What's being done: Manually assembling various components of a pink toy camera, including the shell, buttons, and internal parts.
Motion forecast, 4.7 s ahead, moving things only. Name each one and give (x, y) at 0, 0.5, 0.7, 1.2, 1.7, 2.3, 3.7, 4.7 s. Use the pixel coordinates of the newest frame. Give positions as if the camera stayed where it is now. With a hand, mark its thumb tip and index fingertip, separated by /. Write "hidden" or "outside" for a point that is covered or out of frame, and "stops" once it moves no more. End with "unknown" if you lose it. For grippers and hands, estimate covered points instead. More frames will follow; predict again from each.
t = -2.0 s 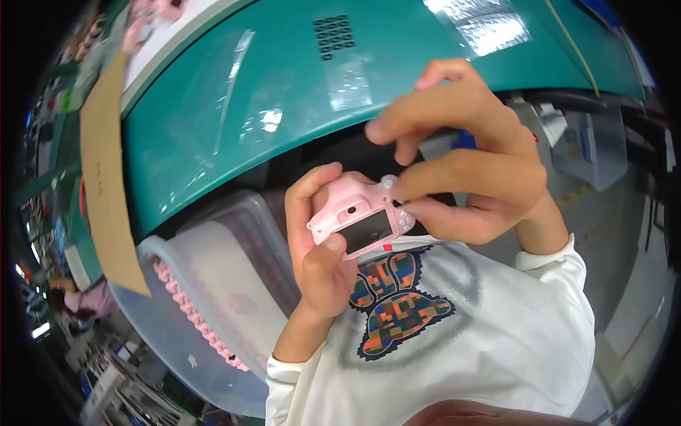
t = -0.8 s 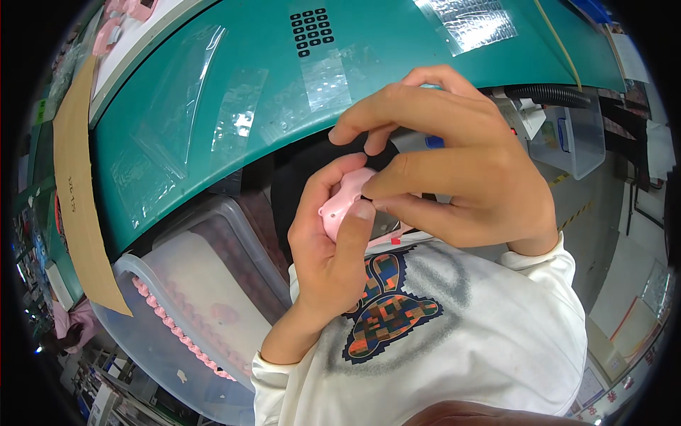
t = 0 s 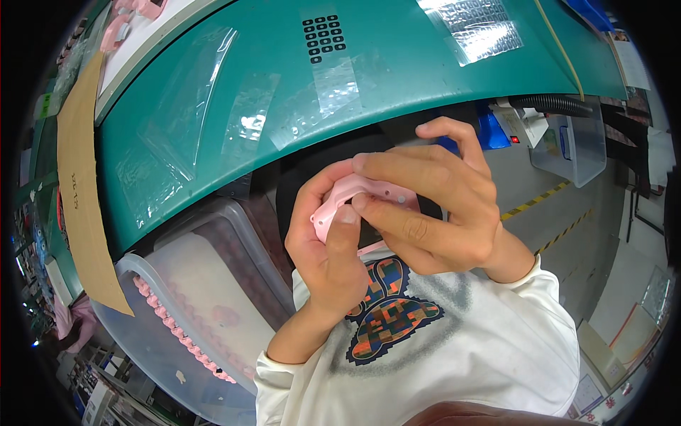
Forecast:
pink toy camera: (360, 208) (350, 216) (341, 215) (142, 10) outside outside outside hidden
clear sheet of black lens covers: (325, 40) (325, 40) (325, 40) (322, 43) (332, 35) (322, 106) (332, 123) (295, 22)
small black lens cover: (349, 201) (341, 211) (328, 206) hidden hidden hidden hidden hidden
left hand: (344, 214)/(348, 164) (334, 221)/(341, 170) (320, 216)/(323, 166) (151, 10)/(141, 8) outside (334, 160)/(339, 145) (332, 160)/(349, 144) (184, 187)/(182, 159)
right hand: (382, 210)/(365, 208) (393, 223)/(367, 210) (423, 166)/(398, 134) (351, 86)/(339, 58) (354, 81)/(343, 59) (356, 143)/(346, 135) (355, 147)/(347, 141) (438, 32)/(429, 29)

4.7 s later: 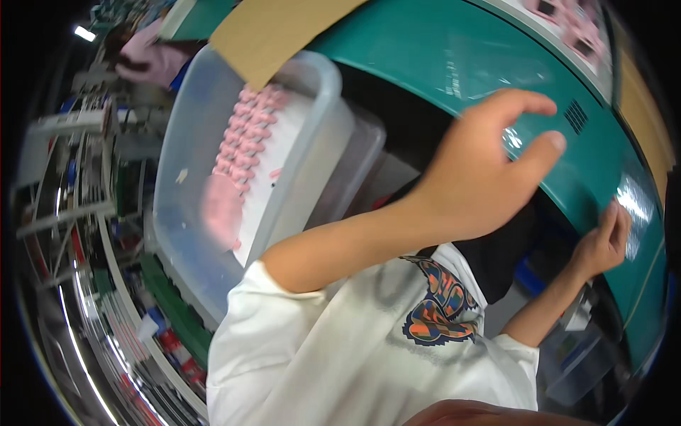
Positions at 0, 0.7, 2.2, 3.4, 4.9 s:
pink toy camera: hidden (290, 176) (541, 329) (562, 259) (536, 303)
small black lens cover: hidden hidden (580, 311) (561, 339) (560, 305)
left hand: (535, 126)/(523, 106) (296, 187)/(277, 170) (542, 282)/(544, 318) (565, 249)/(561, 265) (549, 279)/(542, 307)
right hand: (613, 206)/(611, 200) (623, 204)/(623, 196) (576, 315)/(581, 310) (557, 340)/(561, 338) (562, 315)/(568, 311)

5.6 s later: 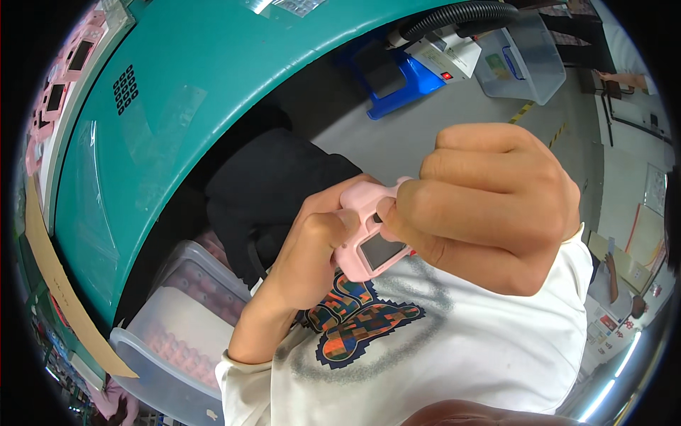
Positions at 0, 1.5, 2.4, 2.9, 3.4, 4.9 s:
pink toy camera: (375, 232) (359, 280) (211, 277) (75, 61) (81, 51) hidden
clear sheet of black lens covers: (127, 91) (127, 91) (127, 91) (127, 91) (127, 91) (173, 129)
small black lens cover: (378, 217) (356, 252) hidden hidden hidden hidden
left hand: (348, 227)/(390, 204) (360, 268)/(401, 218) (246, 253)/(222, 178) (153, 298)/(137, 260) (167, 273)/(168, 253) (173, 166)/(128, 155)
right hand: (400, 205)/(399, 207) (395, 250)/(385, 230) (310, 223)/(267, 199) (97, 37)/(96, 27) (91, 43)/(99, 26) (223, 168)/(206, 142)

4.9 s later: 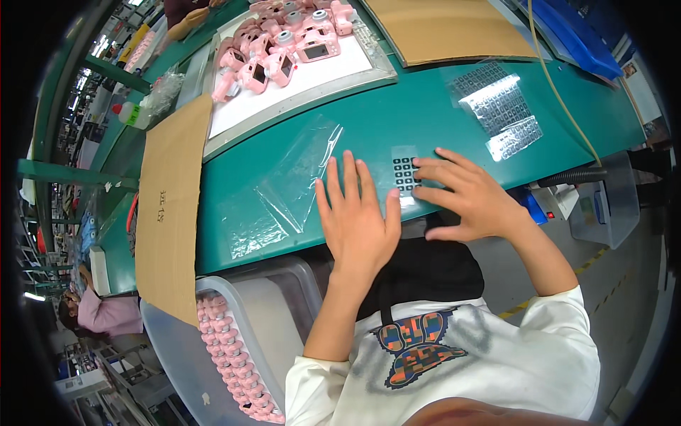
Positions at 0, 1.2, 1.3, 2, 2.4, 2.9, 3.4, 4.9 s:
pink toy camera: hidden hidden hidden hidden hidden hidden (277, 411) (290, 381)
clear sheet of black lens covers: (405, 177) (393, 205) (393, 204) (397, 191) (384, 149) (373, 147) stops
small black lens cover: hidden hidden hidden (409, 205) (440, 159) (442, 146) hidden hidden
left hand: (395, 199)/(364, 169) (394, 229)/(406, 221) (394, 228)/(406, 220) (397, 214)/(409, 206) (393, 170)/(394, 168) (240, 322)/(231, 312) (285, 411)/(283, 413) (304, 383)/(274, 379)
right hand: (431, 221)/(431, 200) (416, 222)/(411, 216) (415, 221)/(411, 216) (419, 209)/(414, 204) (442, 170)/(439, 161) (448, 156)/(443, 146) (456, 128)/(454, 120) (465, 129)/(464, 118)

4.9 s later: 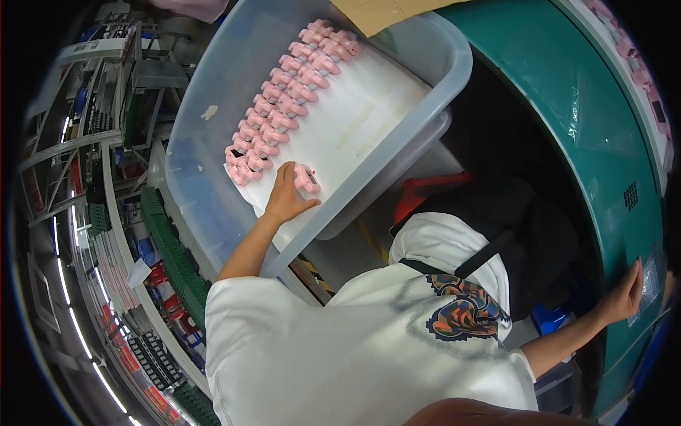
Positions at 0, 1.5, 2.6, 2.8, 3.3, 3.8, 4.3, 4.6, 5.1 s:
pink toy camera: (305, 179) (629, 362) (574, 312) (574, 305) (575, 306) (579, 310) (574, 338) (583, 356) (587, 363)
small black lens cover: hidden (578, 359) (556, 367) (548, 372) (551, 370) (554, 367) (570, 345) (571, 341) (570, 350)
left hand: (314, 194)/(293, 162) (599, 336)/(606, 343) (574, 290)/(570, 291) (575, 287)/(572, 290) (579, 288)/(576, 292) (583, 296)/(578, 298) (571, 318)/(568, 321) (565, 331)/(570, 333) (564, 343)/(573, 343)
right hand: (637, 268)/(640, 262) (575, 361)/(580, 359) (552, 366)/(557, 367) (544, 371)/(548, 372) unknown

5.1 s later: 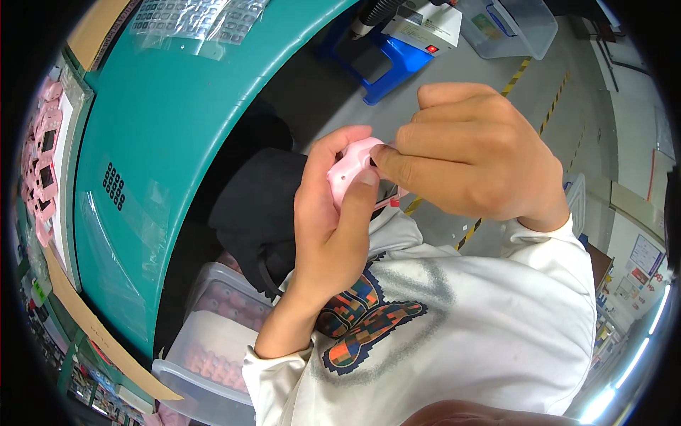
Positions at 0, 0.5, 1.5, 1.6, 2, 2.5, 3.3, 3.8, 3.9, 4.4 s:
pink toy camera: (362, 176) (363, 195) (349, 205) (345, 201) (316, 234) (53, 250) (48, 219) (42, 238) stops
clear sheet of black lens covers: (114, 186) (114, 186) (114, 186) (114, 186) (114, 186) (114, 186) (116, 194) (132, 212) (135, 224) (169, 248)
small black lens cover: (373, 161) (371, 183) (360, 197) (356, 194) (308, 220) hidden hidden hidden hidden hidden
left hand: (364, 179)/(369, 133) (357, 182)/(362, 145) (357, 208)/(355, 158) (354, 207)/(353, 154) (298, 225)/(292, 165) (46, 258)/(42, 249) (49, 219)/(45, 228) (134, 284)/(135, 289) (182, 295)/(184, 300) (197, 257)/(194, 244)
right hand: (398, 155)/(396, 159) (385, 177)/(388, 172) (380, 192)/(374, 187) (376, 191)/(366, 187) (361, 166)/(327, 165) (137, 173)/(127, 162) (140, 200)/(133, 191) (159, 210)/(146, 203) (163, 217)/(146, 212) (198, 248)/(184, 246)

